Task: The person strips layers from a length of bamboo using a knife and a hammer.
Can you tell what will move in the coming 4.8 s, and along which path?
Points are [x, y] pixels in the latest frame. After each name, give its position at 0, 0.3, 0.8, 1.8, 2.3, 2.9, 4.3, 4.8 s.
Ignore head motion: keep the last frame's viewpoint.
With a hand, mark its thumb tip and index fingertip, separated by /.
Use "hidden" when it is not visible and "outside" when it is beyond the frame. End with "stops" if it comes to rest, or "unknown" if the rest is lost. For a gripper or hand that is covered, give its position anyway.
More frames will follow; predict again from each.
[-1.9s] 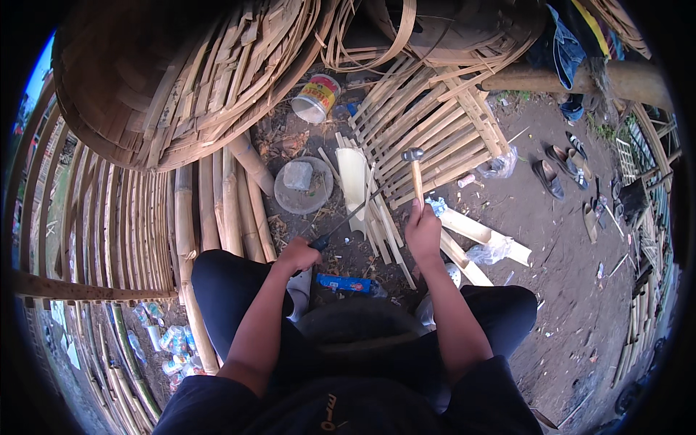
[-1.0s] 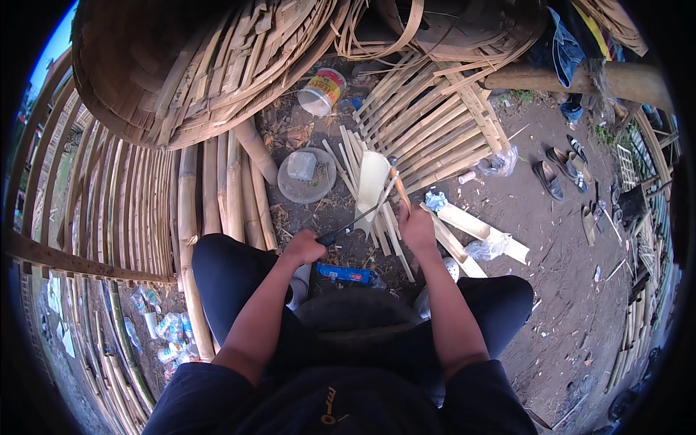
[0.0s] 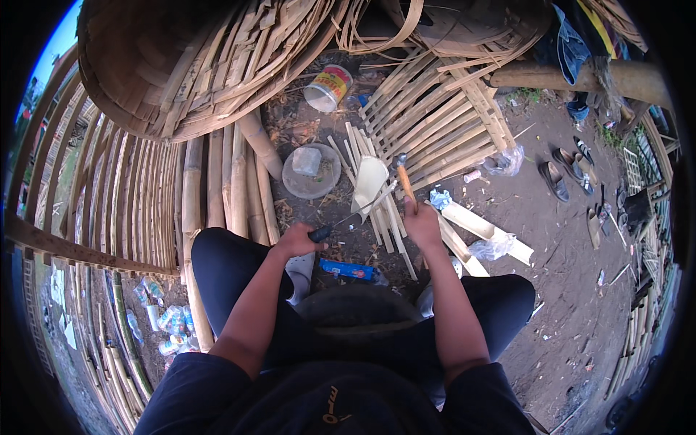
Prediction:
hammer with wooden handle: [405, 179] [403, 187] [393, 193] [421, 170] [417, 159] [408, 164] [369, 194] [336, 189]
long knife with black handle: [348, 217] [354, 222] [346, 207] [349, 203] [349, 200] [352, 202] [337, 198] [360, 205]
pale half-split bamboo piece: [370, 185] [379, 195] [358, 173] [358, 172] [353, 167] [357, 169] [339, 165] [369, 179]
left hand: [325, 245]/[315, 240] [325, 244]/[313, 241] [315, 235]/[309, 232] [314, 236]/[309, 235] [313, 234]/[309, 239] [317, 236]/[310, 234] [315, 237]/[310, 241] [328, 243]/[317, 240]
right hand: [408, 199]/[412, 213] [407, 206]/[412, 218] [400, 212]/[406, 222] [411, 200]/[411, 211] [413, 185]/[414, 198] [405, 192]/[409, 201] [375, 219]/[382, 223] [349, 213]/[361, 218]

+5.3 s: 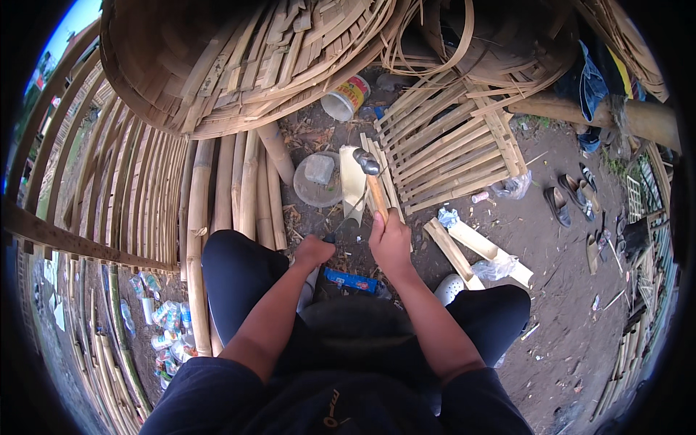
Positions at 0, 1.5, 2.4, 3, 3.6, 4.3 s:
hammer with wooden handle: [375, 189] [373, 201] [382, 178] [375, 172] [391, 160] [419, 160]
long knife with black handle: [348, 215] [355, 216] [362, 223] [359, 225] [362, 226] [366, 218]
pale half-split bamboo piece: [352, 183] [364, 173] [370, 197] [368, 194] [372, 195] [376, 184]
left hand: [328, 250]/[323, 254] [338, 249]/[329, 258] [332, 256]/[325, 260] [331, 257]/[325, 265] [341, 257]/[327, 257] [351, 249]/[335, 253]
right hand: [378, 216]/[383, 225] [378, 223]/[387, 232] [395, 192]/[407, 179] [392, 188]/[397, 191] [398, 180]/[407, 191] [418, 182]/[425, 192]

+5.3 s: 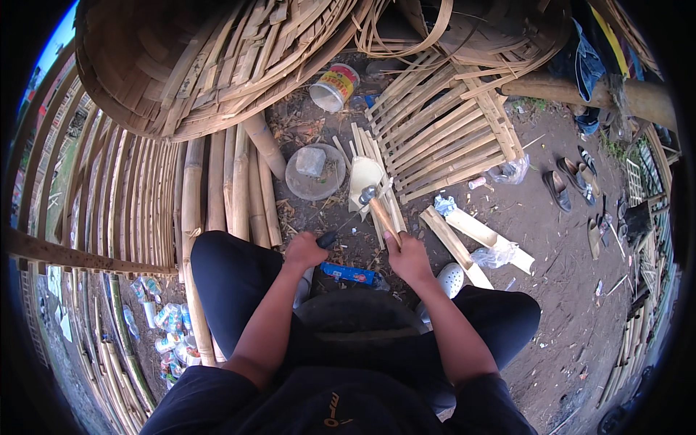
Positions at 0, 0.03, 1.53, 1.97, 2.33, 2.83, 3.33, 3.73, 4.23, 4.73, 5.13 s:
hammer with wooden handle: [380, 212] [378, 212] [372, 230] [376, 225] [401, 208] [375, 224] [375, 229] [379, 226] [378, 225] [375, 214] [370, 209]
pale half-split bamboo piece: [364, 181] [362, 181] [367, 183] [367, 185] [363, 186] [369, 185] [364, 184] [373, 184] [363, 182] [340, 176] [343, 176]
left hand: [325, 252]/[316, 247] [323, 252]/[315, 247] [327, 250]/[319, 246] [326, 251]/[316, 248] [325, 251]/[316, 248] [331, 253]/[321, 250] [330, 255]/[323, 255] [337, 255]/[328, 253] [339, 256]/[333, 260] stops
right hand: [388, 235]/[397, 244] [387, 236]/[397, 245] [376, 250]/[385, 260] [380, 246]/[387, 256] [396, 232]/[398, 242] [379, 245]/[386, 255] [379, 249]/[386, 259] [380, 247]/[387, 253] [379, 242]/[387, 249] [381, 237]/[388, 246] [378, 234]/[386, 242]

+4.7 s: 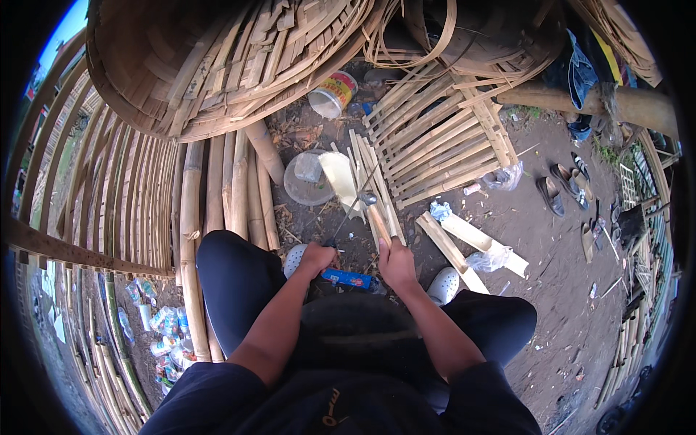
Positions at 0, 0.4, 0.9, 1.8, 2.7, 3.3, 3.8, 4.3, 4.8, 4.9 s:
hammer with wooden handle: [376, 219] [372, 214] [378, 220] [366, 226] [382, 233] [417, 235] [398, 199] [404, 196] [395, 201] [389, 212]
pale half-split bamboo piece: [341, 181] [345, 181] [357, 185] [355, 183] [355, 187] [359, 188] [347, 182] [349, 177] [366, 190] [365, 192]
left hand: [334, 256]/[333, 262] [336, 259]/[334, 264] [341, 260]/[337, 265] [337, 260]/[335, 264] [339, 260]/[336, 265] [331, 259]/[325, 262] [329, 257]/[325, 260] [332, 253]/[327, 257] [313, 243]/[303, 245] [307, 242]/[297, 242]
right hand: [382, 240]/[388, 250] [379, 238]/[386, 245] [376, 241]/[383, 249] [375, 246]/[383, 249] [384, 250]/[390, 258] [406, 243]/[409, 245] [397, 216]/[402, 225] [405, 214]/[409, 227] [395, 216]/[400, 229] [388, 223]/[393, 234]

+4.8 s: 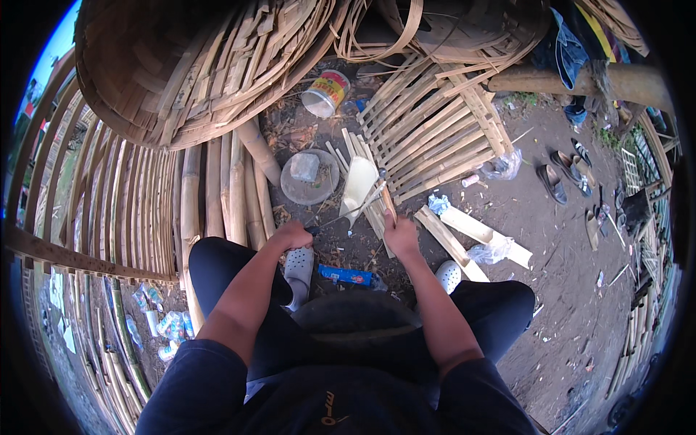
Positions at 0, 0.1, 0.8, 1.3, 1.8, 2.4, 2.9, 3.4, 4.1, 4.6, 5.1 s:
hammer with wooden handle: [387, 196] [382, 207] [399, 183] [394, 158] [413, 171] [390, 220] [393, 214] [406, 218] [390, 211] [380, 216] [402, 181]
long knife with black handle: [343, 216] [343, 216] [341, 205] [343, 206] [347, 210] [352, 225] [354, 219] [358, 223] [342, 223] [341, 220] [342, 215]
pale half-split bamboo piece: [359, 187] [358, 189] [348, 172] [342, 173] [352, 176] [371, 188] [364, 183] [368, 186] [361, 195] [358, 189] [351, 182]
left hand: [309, 243]/[299, 245] [302, 242]/[293, 243] [307, 238]/[298, 240] [310, 241]/[304, 243] [312, 243]/[306, 245] [316, 251]/[311, 252] [322, 249]/[316, 249] [324, 250]/[318, 252] [305, 246]/[299, 240] [308, 247]/[300, 246] [309, 245]/[301, 247]
right hand: [388, 212]/[394, 224] [381, 218]/[387, 229] [388, 207]/[391, 216] [392, 188]/[394, 204] [400, 198]/[402, 212] [396, 226]/[402, 237] [400, 226]/[405, 238] [403, 229]/[409, 241] [394, 227]/[400, 241] [384, 232]/[391, 244] [399, 210]/[401, 222]

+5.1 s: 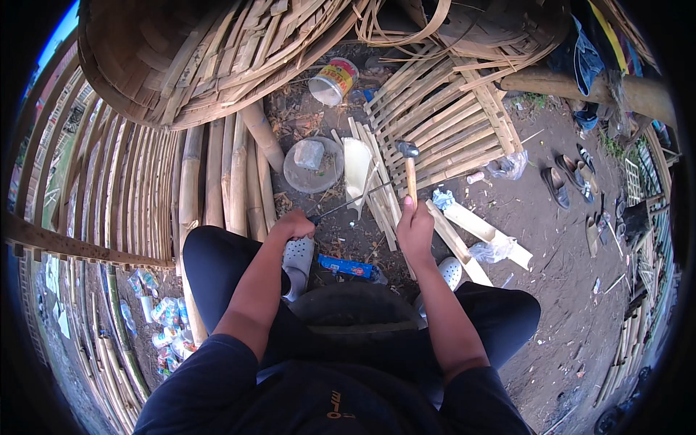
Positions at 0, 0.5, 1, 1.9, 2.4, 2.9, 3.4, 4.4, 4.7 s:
hammer with wooden handle: [410, 173] [400, 200] [411, 169] [395, 203] [385, 212] [383, 217] [391, 225] [391, 215] [405, 197]
long knife with black handle: [346, 204] [346, 205] [345, 200] [347, 208] [343, 214] [343, 213] [346, 210] [350, 219] [352, 217]
pale half-split bamboo piece: [357, 172] [357, 169] [347, 166] [370, 179] [362, 186] [358, 182] [348, 175] [366, 185] [362, 185]
right hand: [406, 202]/[406, 215] [400, 218]/[403, 231] [402, 198]/[403, 205] [397, 219]/[400, 231] [387, 231]/[393, 243] [387, 233]/[393, 245] [392, 237]/[397, 247] [393, 232]/[400, 243] [406, 217]/[408, 228]

